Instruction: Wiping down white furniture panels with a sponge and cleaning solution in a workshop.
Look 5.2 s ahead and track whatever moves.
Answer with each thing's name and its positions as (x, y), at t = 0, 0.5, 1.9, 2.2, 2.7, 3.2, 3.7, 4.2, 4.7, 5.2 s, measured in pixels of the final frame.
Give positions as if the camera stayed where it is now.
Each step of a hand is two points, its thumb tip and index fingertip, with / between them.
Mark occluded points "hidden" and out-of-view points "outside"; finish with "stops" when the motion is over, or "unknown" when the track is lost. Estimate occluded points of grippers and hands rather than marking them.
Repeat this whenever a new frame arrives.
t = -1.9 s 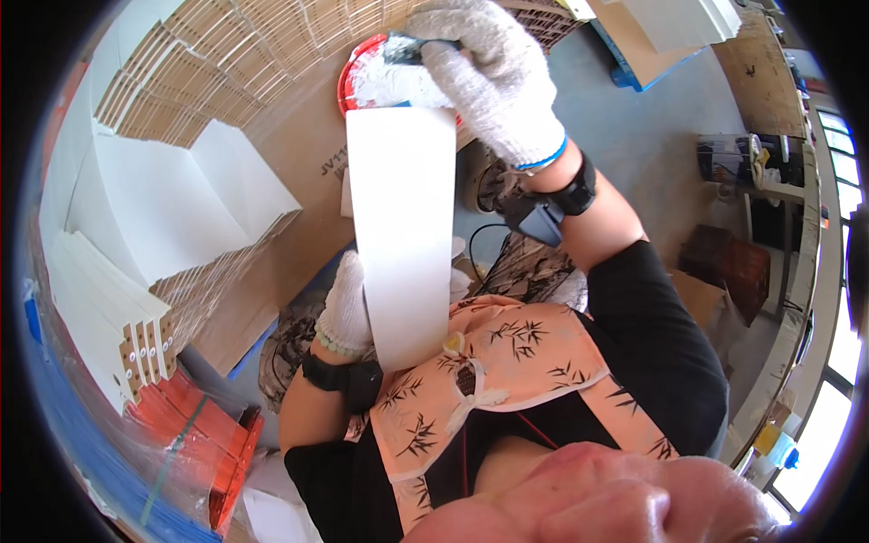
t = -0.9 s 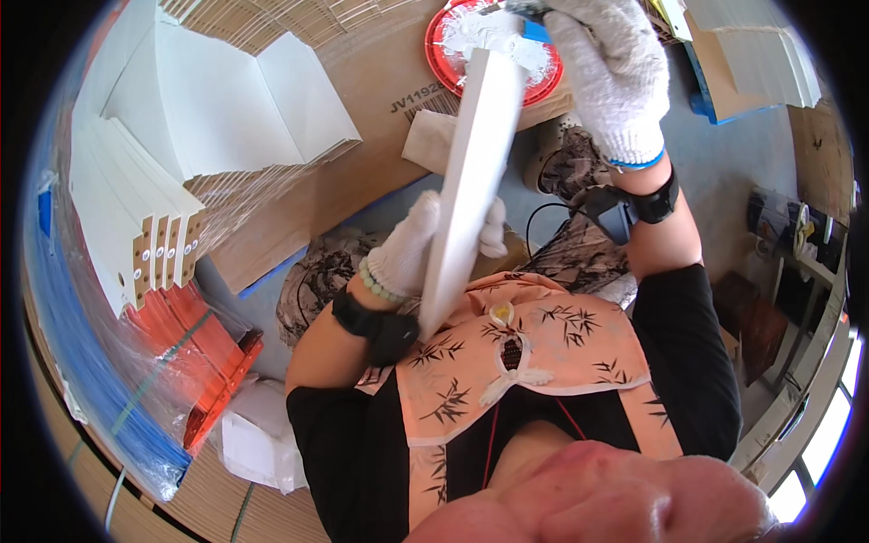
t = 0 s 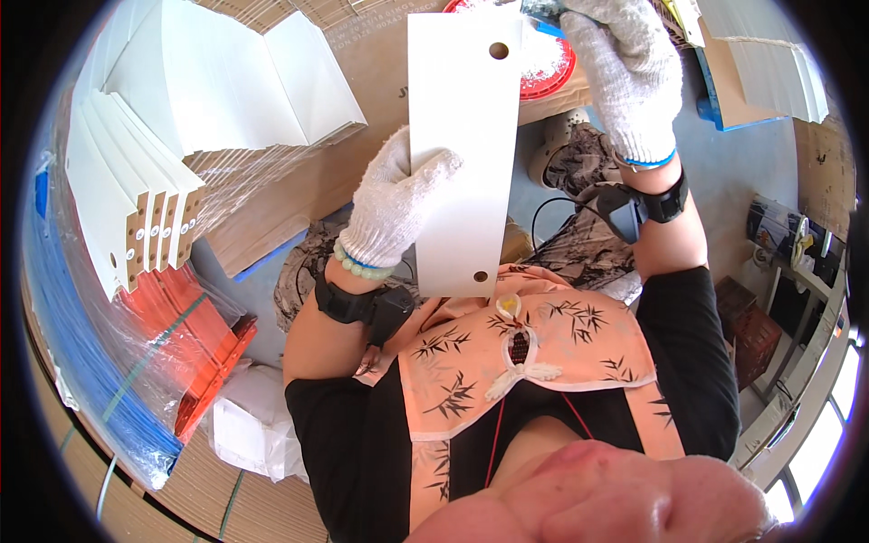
white furniture panel with two holes: (462, 152) (433, 157) (343, 244) (368, 294) (80, 207) (91, 238) (84, 251) (81, 249) (84, 247) (89, 255)
small blue sponge with white stains: (546, 8) hidden (522, 191) (507, 192) (524, 79) (512, 98) (497, 120) (493, 121) (487, 109) (469, 76)
left hand: (452, 157)/(454, 134) (400, 121)/(410, 102) (306, 260)/(239, 219) (327, 313)/(306, 305) (82, 248)/(97, 222) (118, 221)/(125, 200) (91, 206)/(113, 179) (97, 190)/(113, 165) (105, 267)/(108, 250) (363, 135)/(371, 136)
right hand: (577, 17)/outside (578, 13)/(570, 2) (484, 183)/(492, 180) (466, 195)/(471, 191) (503, 49)/(475, 40) (491, 65)/(463, 65) (474, 90)/(450, 84) (465, 94)/(444, 91) (467, 68)/(450, 63) (470, 51)/(446, 43)

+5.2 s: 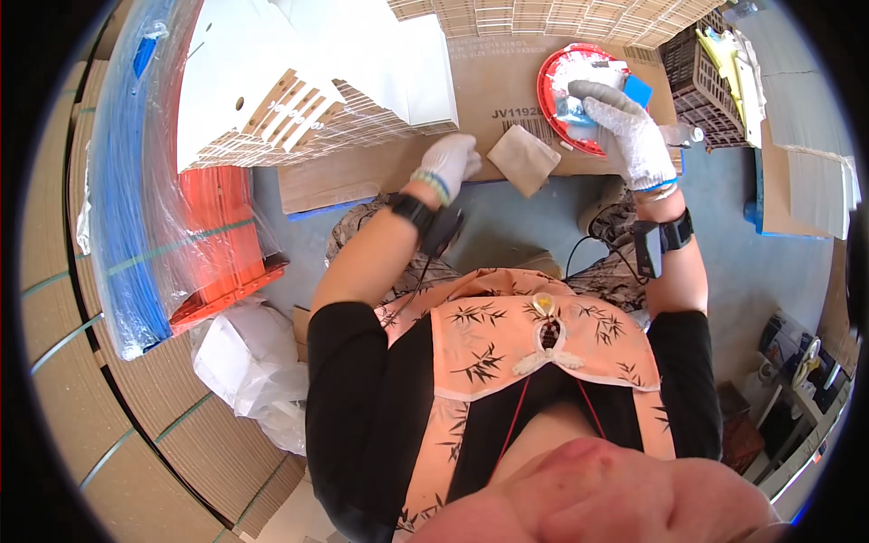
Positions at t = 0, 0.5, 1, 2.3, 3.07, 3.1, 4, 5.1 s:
white furniture panel with two holes: (428, 71) (428, 71) (424, 70) (528, 168) (516, 159) (517, 159) (490, 155) (534, 158)
small blue sponge with white stains: (581, 122) (574, 124) (581, 125) (551, 196) (552, 198) (553, 199) (548, 232) (601, 138)
left hand: (468, 136)/(472, 140) (422, 101)/(438, 111) (408, 97)/(419, 106) (511, 231)/(531, 198) (508, 229)/(528, 201) (509, 230)/(530, 201) (424, 105)/(507, 129) (505, 109)/(568, 133)
right hand: (589, 103)/(571, 88) (590, 112)/(573, 99) (599, 110)/(574, 100) (532, 151)/(534, 183) (539, 160)/(534, 161) (540, 162)/(535, 162) (527, 207)/(525, 205) (583, 84)/(555, 94)

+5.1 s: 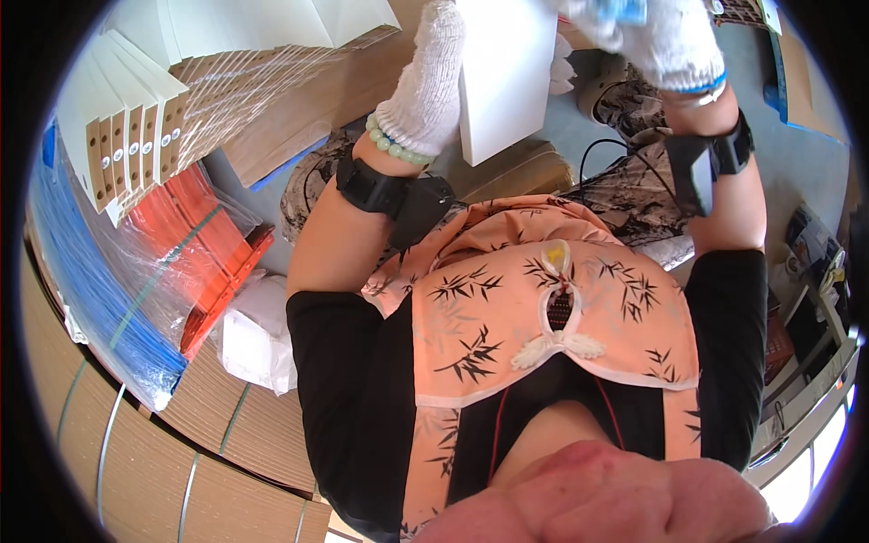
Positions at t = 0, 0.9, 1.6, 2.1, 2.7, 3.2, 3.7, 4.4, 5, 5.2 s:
white furniture panel with two holes: (508, 54) (575, 64) (557, 69) (479, 38) (497, 48) (540, 46) (536, 56) (533, 54) (527, 54) (523, 50)
small blue sponge with white stains: (618, 11) hidden outside (617, 9) (600, 21) outside outside outside outside outside
left hand: outside/(554, 6) (514, 100)/(587, 134) (468, 56)/(581, 109) (379, 23)/(524, 30) (478, 60)/(520, 63) (513, 97)/(494, 64) (512, 109)/(493, 75) (502, 115)/(498, 67) (493, 111)/(490, 65) (491, 112)/(485, 64)

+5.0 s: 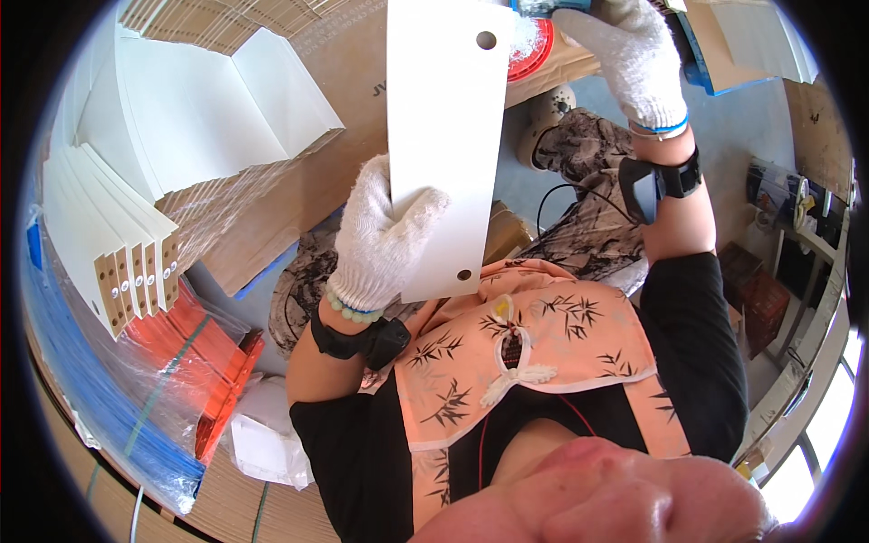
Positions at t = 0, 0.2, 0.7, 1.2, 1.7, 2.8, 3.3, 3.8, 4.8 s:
white furniture panel with two holes: (445, 138) (440, 137) (445, 140) (382, 131) (395, 142) (407, 158) (415, 162) (413, 163) (473, 167)
small blue sponge with white stains: (550, 5) (565, 5) (545, 8) (526, 19) (548, 25) (560, 26) (554, 31) (553, 28) (597, 7)
left hand: (427, 198)/(417, 156) (425, 199)/(412, 157) (431, 195)/(416, 156) (384, 163)/(364, 150) (386, 182)/(369, 160) (399, 192)/(378, 179) (400, 199)/(384, 183) (404, 195)/(386, 183) (445, 223)/(436, 194)
right hand: (563, 22)/outside (576, 23)/outside (552, 22)/outside (527, 22)/(527, 16) (548, 25)/(548, 17) (562, 29)/(559, 23) (557, 33)/(555, 25) (555, 27)/(552, 18) outside

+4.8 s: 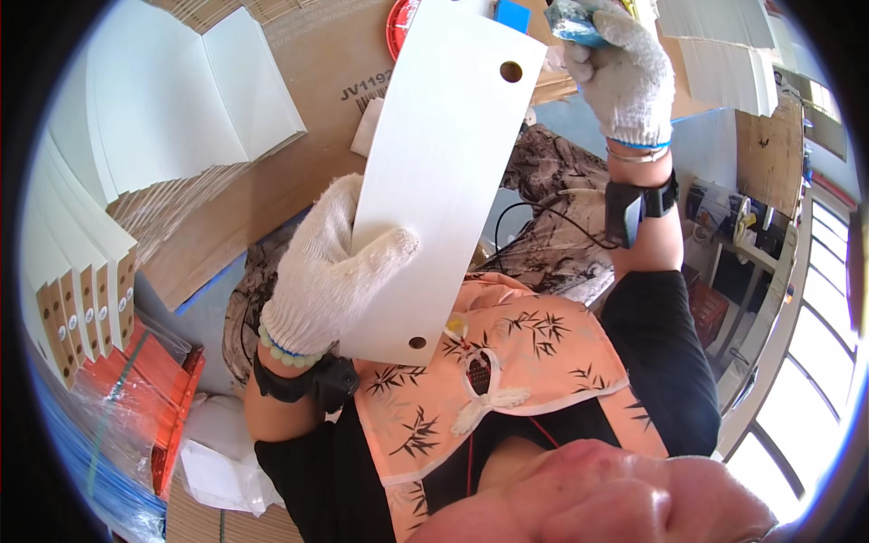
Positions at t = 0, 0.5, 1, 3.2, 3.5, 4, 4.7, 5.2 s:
white furniture panel with two holes: (437, 174) (427, 173) (423, 176) (423, 177) (421, 176) (372, 142) (368, 110) (401, 110)
small blue sponge with white stains: (576, 24) (579, 24) (573, 26) (545, 34) (543, 42) (554, 8) (540, 150) (485, 138)
left hand: (409, 233)/(396, 201) (400, 230)/(384, 197) (396, 237)/(381, 202) (395, 235)/(380, 203) (394, 234)/(381, 202) (358, 146)/(353, 144) (289, 45)/(294, 23) (320, 17)/outside
right hand: (607, 13)/(567, 2) (583, 32)/outside (578, 43)/(571, 7) (523, 63)/(555, 27) (522, 65)/(575, 30) (539, 21)/(561, 4) (528, 182)/(549, 111) (510, 113)/(483, 101)

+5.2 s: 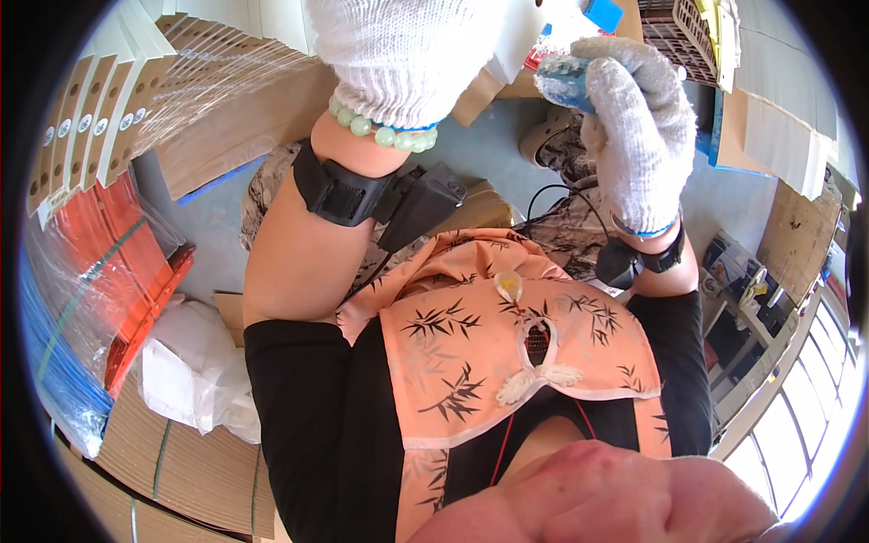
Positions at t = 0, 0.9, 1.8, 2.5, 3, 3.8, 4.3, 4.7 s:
white furniture panel with two holes: (509, 20) hidden hidden (507, 20) (506, 18) (511, 25) (517, 33) outside
small blue sponge with white stains: (568, 84) (543, 68) (546, 69) (564, 46) (544, 61) (589, 67) (652, 34) (544, 31)
right hand: (599, 69)/(575, 52) (556, 58)/(562, 48) (557, 61)/(565, 50) (603, 55)/(587, 35) (587, 71)/(563, 45) (638, 67)/(593, 39) (700, 32)/outside (592, 33)/(552, 12)

